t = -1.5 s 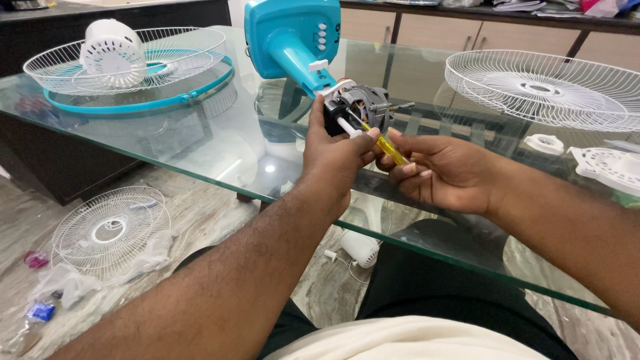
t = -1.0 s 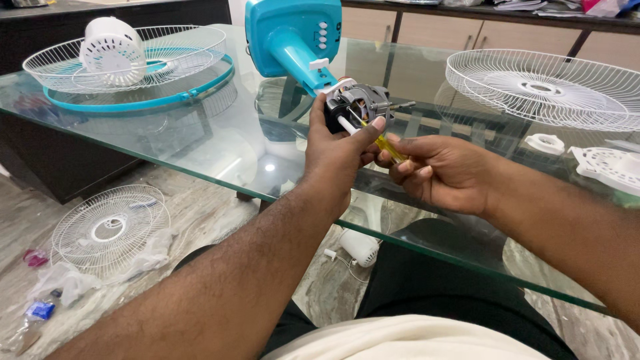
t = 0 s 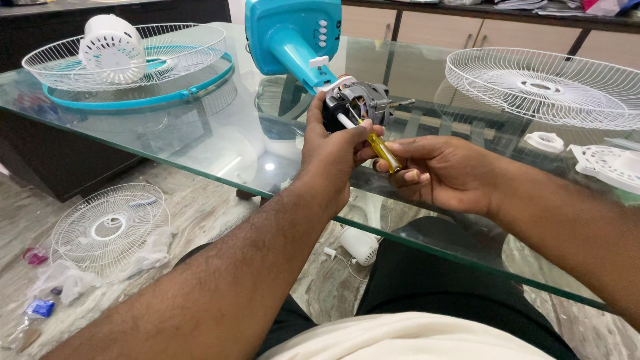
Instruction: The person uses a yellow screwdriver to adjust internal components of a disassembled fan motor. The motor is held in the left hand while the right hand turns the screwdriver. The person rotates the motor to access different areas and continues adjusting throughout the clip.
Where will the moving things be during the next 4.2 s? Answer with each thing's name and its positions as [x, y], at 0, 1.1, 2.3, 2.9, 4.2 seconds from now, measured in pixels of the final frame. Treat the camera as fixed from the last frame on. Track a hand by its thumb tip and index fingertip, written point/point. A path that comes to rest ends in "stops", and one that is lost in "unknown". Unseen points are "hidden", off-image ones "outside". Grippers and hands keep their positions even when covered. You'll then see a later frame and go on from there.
yellow screwdriver: [378, 144] [378, 142] [381, 141] [380, 141] [401, 124]
right hand: [391, 141]/[380, 155] [397, 137]/[384, 152] [397, 134]/[383, 145] [391, 135]/[380, 148] [406, 126]/[399, 127]

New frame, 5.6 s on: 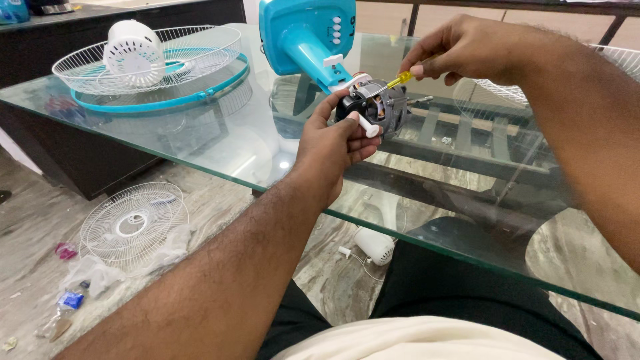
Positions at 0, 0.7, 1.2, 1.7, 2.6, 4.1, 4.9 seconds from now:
yellow screwdriver: [402, 78] [403, 80] [403, 79] [398, 75] [408, 39] [386, 163] [384, 161]
left hand: [356, 122]/[347, 94] [356, 111]/[350, 93] [358, 109]/[350, 93] [351, 110]/[345, 98] [341, 111]/[346, 92] [338, 123]/[343, 102] [342, 128]/[347, 92]
right hand: [418, 73]/[407, 69] [418, 77]/[406, 71] [416, 75]/[405, 71] [405, 74]/[399, 69] [405, 30]/[406, 58] [388, 153]/[376, 175] [387, 152]/[377, 173]

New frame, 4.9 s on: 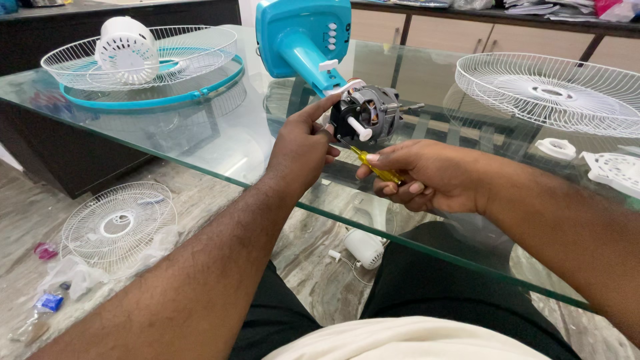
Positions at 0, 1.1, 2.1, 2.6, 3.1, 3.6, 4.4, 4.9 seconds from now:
yellow screwdriver: [372, 164] [379, 158] [374, 154] [381, 150] [379, 155] [378, 154] [395, 163] [402, 170]
left hand: [331, 130]/[337, 96] [332, 131]/[338, 97] [336, 154]/[343, 95] [342, 150]/[343, 97] [341, 149]/[340, 99] [340, 148]/[340, 99] [340, 137]/[352, 107] [366, 111]/[370, 86]
right hand: [374, 155]/[365, 176] [384, 148]/[374, 171] [374, 151]/[375, 174] [369, 158]/[378, 160] [378, 147]/[375, 172] [376, 145]/[375, 167] [386, 161]/[389, 175] [386, 161]/[387, 180]

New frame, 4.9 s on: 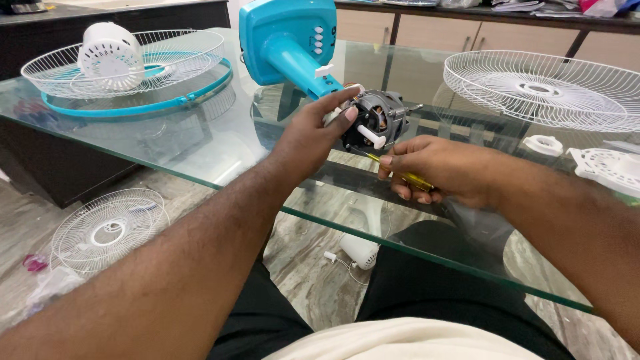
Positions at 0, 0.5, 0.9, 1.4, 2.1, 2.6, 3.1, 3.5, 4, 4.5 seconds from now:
yellow screwdriver: [395, 169] [392, 167] [389, 161] [388, 157] [387, 156] [386, 154] [385, 155] [382, 153] [389, 156] [387, 160]
left hand: [357, 111]/[361, 86] [352, 116]/[356, 98] [353, 115]/[354, 102] [353, 115]/[348, 105] [351, 112]/[348, 101] [350, 111]/[347, 100] [349, 112]/[329, 114] [350, 109]/[339, 120] [348, 129]/[336, 119] [354, 145]/[345, 136]
right hand: [378, 160]/[381, 179] [380, 156]/[377, 179] [381, 156]/[384, 179] [382, 154]/[386, 172] [373, 167]/[385, 158] [372, 164]/[384, 152] [373, 167]/[387, 155] [379, 155]/[382, 165] [383, 170]/[389, 156] [380, 174]/[387, 166]

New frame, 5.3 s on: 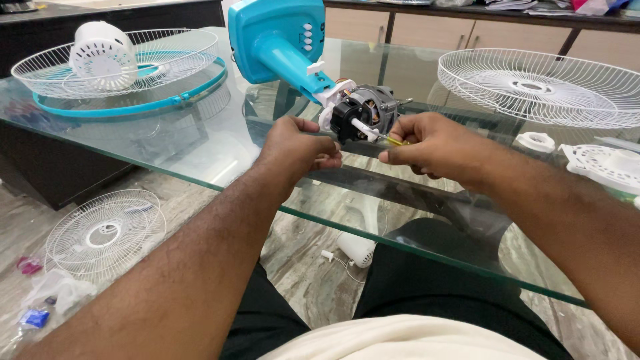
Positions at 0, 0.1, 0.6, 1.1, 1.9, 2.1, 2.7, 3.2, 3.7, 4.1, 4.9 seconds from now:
yellow screwdriver: [397, 142] [392, 132] [384, 147] [417, 129] [495, 118] [453, 114] [399, 140] [402, 136] stops
left hand: [333, 146]/[319, 130] [338, 145]/[333, 139] [366, 161]/[354, 143] [365, 166]/[358, 137] [354, 152]/[350, 151] [341, 128]/[337, 130] [352, 115]/[345, 92] [349, 122]/[340, 98] stops
right hand: [382, 162]/[394, 156] [375, 149]/[389, 148] [359, 161]/[371, 165] [401, 146]/[415, 154] [479, 129]/[491, 127] [447, 118]/[436, 120] [394, 123]/[375, 145] [397, 120]/[379, 142] [398, 117]/[383, 138] [404, 124]/[393, 146] [404, 122]/[394, 146]

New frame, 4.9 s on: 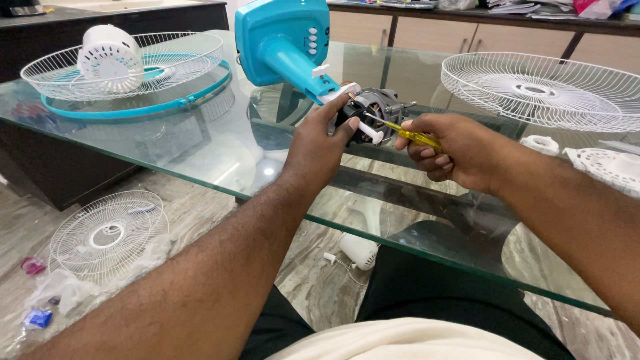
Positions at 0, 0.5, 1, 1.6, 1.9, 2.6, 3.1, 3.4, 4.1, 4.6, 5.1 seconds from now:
yellow screwdriver: [406, 134] [407, 134] [404, 123] [403, 126] [399, 126] [400, 130] [401, 136] [400, 129] [394, 130] stops
right hand: [410, 124]/[400, 147] [409, 123]/[400, 144] [399, 136]/[407, 133] [391, 132]/[401, 135] [397, 124]/[397, 147] [385, 143]/[401, 130] [396, 123]/[397, 152] [389, 140]/[403, 137] [388, 134]/[394, 147] [388, 134]/[390, 149] [384, 142]/[395, 149]

